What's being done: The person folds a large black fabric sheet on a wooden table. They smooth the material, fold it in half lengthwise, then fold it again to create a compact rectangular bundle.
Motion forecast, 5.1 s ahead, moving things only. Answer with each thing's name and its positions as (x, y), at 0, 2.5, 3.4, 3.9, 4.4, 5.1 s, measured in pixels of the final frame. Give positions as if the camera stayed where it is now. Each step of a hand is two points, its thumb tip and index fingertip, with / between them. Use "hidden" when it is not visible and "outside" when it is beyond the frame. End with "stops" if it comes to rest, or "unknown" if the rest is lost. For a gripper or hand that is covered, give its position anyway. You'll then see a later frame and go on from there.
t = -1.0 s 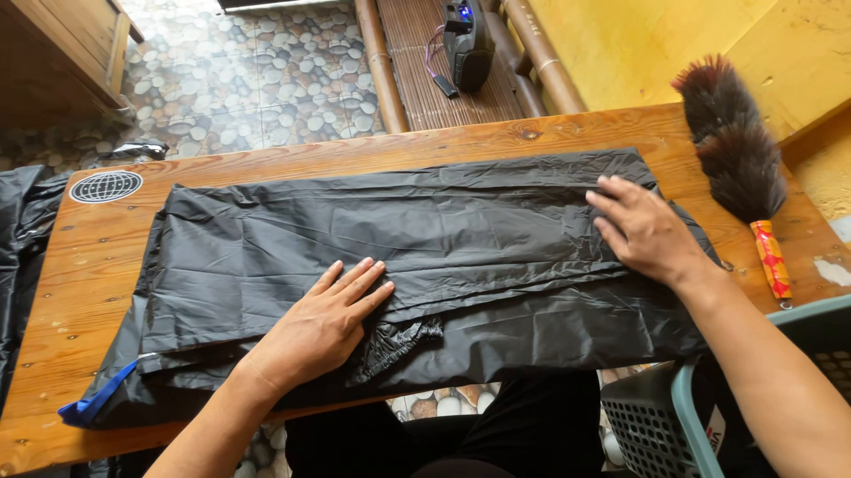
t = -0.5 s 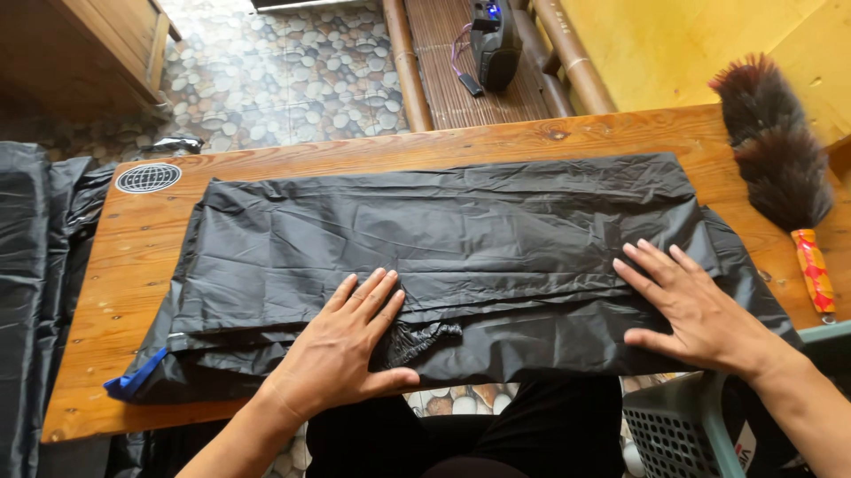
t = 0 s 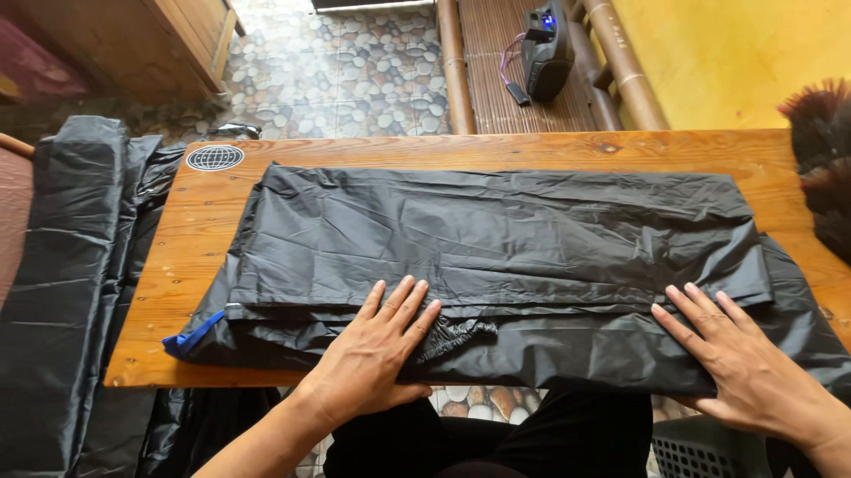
black fabric sheet: (499, 279) (470, 265) (470, 251) (483, 249) (479, 254) (470, 255)
left hand: (433, 392)/(440, 303) (291, 263)/(279, 264) (305, 259)/(290, 261) (301, 263)/(287, 265) (300, 264)/(284, 265) (308, 263)/(308, 237)
right hand: (679, 401)/(654, 311) (731, 230)/(729, 231) (705, 186)/(750, 172) outside/(794, 190) (791, 198)/(791, 193) (781, 190)/(783, 188)

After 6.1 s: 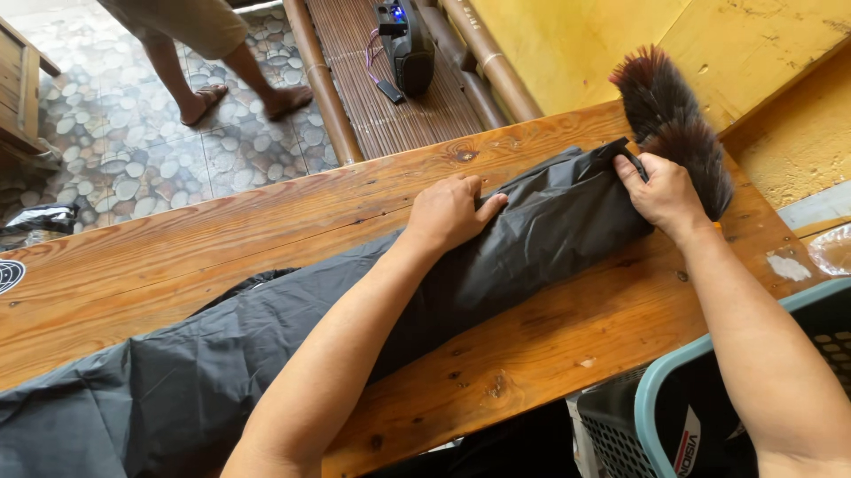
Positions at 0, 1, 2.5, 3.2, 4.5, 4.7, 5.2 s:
black fabric sheet: (326, 312) (338, 306) (342, 320) (342, 316) (329, 310) (326, 311) (352, 313)
feather duster with orange handle: (694, 157) (694, 157) (694, 157) (686, 169) (544, 158) (517, 159) (533, 168)
left hand: (504, 197)/(471, 204) (484, 198)/(463, 203) (500, 216)/(495, 188) (500, 220)/(493, 190) (498, 214)/(495, 190) (496, 211)/(494, 191) (390, 277)/(382, 232)
right hand: (617, 161)/(650, 187) (603, 161)/(620, 191) (530, 207)/(533, 172) (681, 218)/(717, 196) (562, 213)/(548, 215) (540, 198)/(532, 217) (546, 196)/(549, 222)

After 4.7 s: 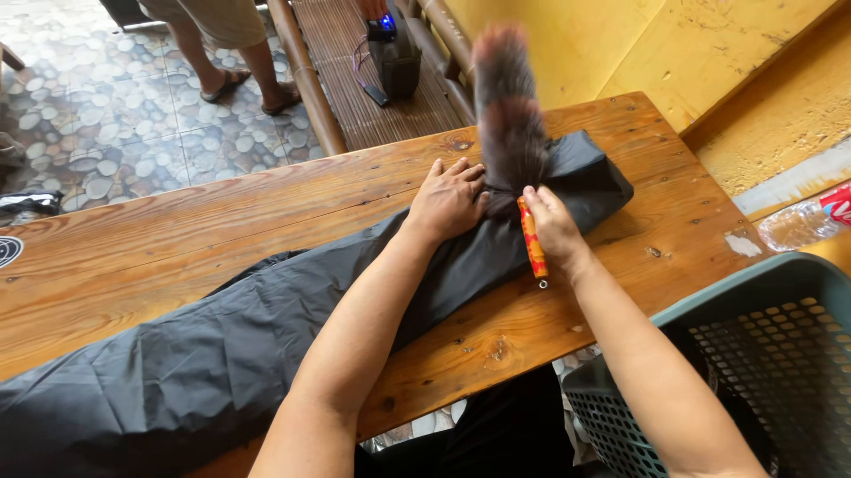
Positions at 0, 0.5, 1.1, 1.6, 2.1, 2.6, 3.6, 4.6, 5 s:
black fabric sheet: (319, 303) (348, 301) (363, 295) (383, 251) (398, 246) (395, 246) (381, 254) stops
feather duster with orange handle: (512, 146) (525, 153) (525, 150) (549, 146) (550, 148) (559, 147) (534, 261) (655, 164) (655, 164)
left hand: (489, 197)/(486, 180) (395, 255)/(386, 214) (54, 409)/(51, 435) (71, 305)/(9, 290) (155, 309)/(125, 274) (158, 310)/(125, 274) (132, 306)/(117, 278) (140, 311)/(115, 280) (144, 311)/(117, 282)
right hand: (530, 184)/(522, 202) (534, 184)/(537, 207) (537, 185)/(540, 202) (552, 182)/(553, 200) (558, 180)/(551, 189) (565, 173)/(542, 178) (552, 306)/(565, 322) (550, 192)/(553, 158) (545, 198)/(548, 167)

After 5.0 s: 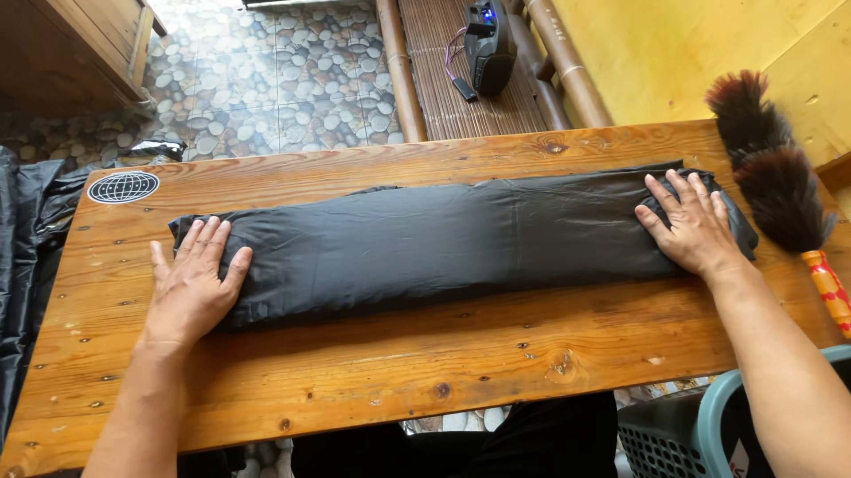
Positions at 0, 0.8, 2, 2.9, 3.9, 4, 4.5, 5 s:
black fabric sheet: (465, 243) (465, 243) (465, 243) (465, 243) (465, 243) (465, 243) (465, 243) (444, 239)
left hand: (249, 254)/(229, 225) (396, 218)/(375, 190) (272, 239)/(251, 209) (268, 243)/(252, 209) (262, 236)/(251, 205) (262, 235)/(251, 205) (238, 229)/(215, 200) (202, 296)/(174, 296)
right hand: (640, 213)/(649, 180) (655, 199)/(649, 178) (463, 244)/(461, 202) (651, 184)/(654, 161) (445, 204)/(443, 169) (315, 259)/(313, 221) (262, 271)/(268, 232) (262, 271)/(268, 232)

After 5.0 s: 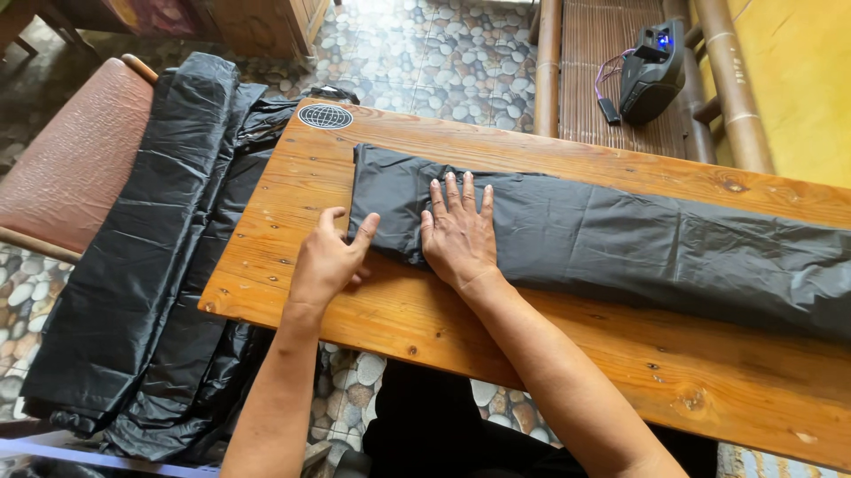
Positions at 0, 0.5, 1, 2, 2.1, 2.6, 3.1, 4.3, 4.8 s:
black fabric sheet: (592, 239) (598, 240) (596, 238) (643, 247) (644, 247) (651, 247) (649, 248) (669, 251) (683, 252)
left hand: (381, 217)/(348, 213) (413, 222)/(381, 203) (417, 230)/(390, 205) (477, 253)/(469, 228) (470, 228)/(461, 227) (468, 231)/(486, 193) (466, 233)/(481, 191) (495, 237)/(453, 199) (523, 245)/(478, 187)
right hand: (423, 215)/(434, 184) (425, 213)/(435, 183) (430, 217)/(440, 183) (505, 164)/(508, 160) (505, 163)/(508, 159) (512, 164)/(520, 153) (462, 192)/(483, 165) (492, 183)/(499, 156) (531, 177)/(525, 149)

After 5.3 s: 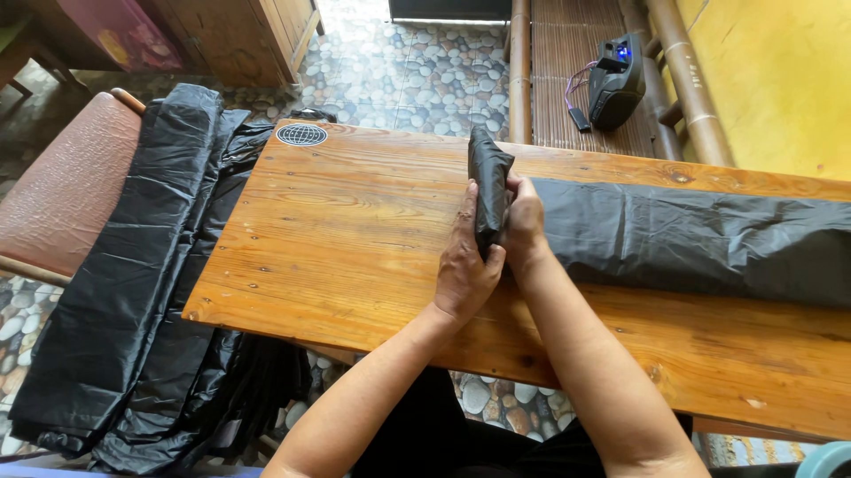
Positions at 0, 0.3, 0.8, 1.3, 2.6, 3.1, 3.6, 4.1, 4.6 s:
black fabric sheet: (645, 236) (661, 239) (675, 240) (679, 238) (677, 240) (650, 249) (651, 247) stops
left hand: (494, 249)/(473, 187) (505, 254)/(498, 190) (517, 271)/(515, 207) (515, 272)/(526, 220) (544, 215)/(530, 185) (562, 223)/(555, 196) (588, 238)/(576, 204) (593, 239)/(574, 203) (594, 249)/(581, 200)
right hand: (506, 179)/(493, 172) (542, 150)/(530, 151) (545, 181)/(555, 173) (557, 196)/(571, 167) (544, 212)/(552, 193) (624, 231)/(630, 204) (691, 223)/(691, 206) (741, 213)/(747, 195) (733, 212)/(743, 203)

